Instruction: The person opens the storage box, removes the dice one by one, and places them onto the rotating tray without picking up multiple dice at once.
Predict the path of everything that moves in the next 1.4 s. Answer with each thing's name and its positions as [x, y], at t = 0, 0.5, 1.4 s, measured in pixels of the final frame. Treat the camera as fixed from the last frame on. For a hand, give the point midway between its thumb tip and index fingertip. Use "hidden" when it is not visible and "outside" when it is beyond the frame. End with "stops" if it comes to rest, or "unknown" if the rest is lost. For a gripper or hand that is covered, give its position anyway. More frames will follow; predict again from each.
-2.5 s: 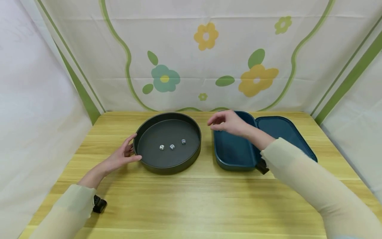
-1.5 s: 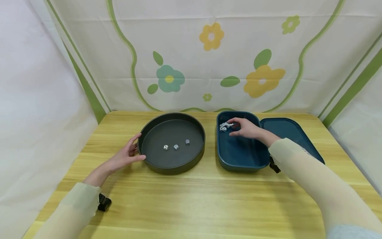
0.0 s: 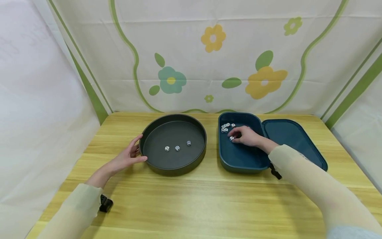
small white die: [232, 138] [232, 138] [188, 139]
right hand: [231, 139] [232, 139] [188, 140]

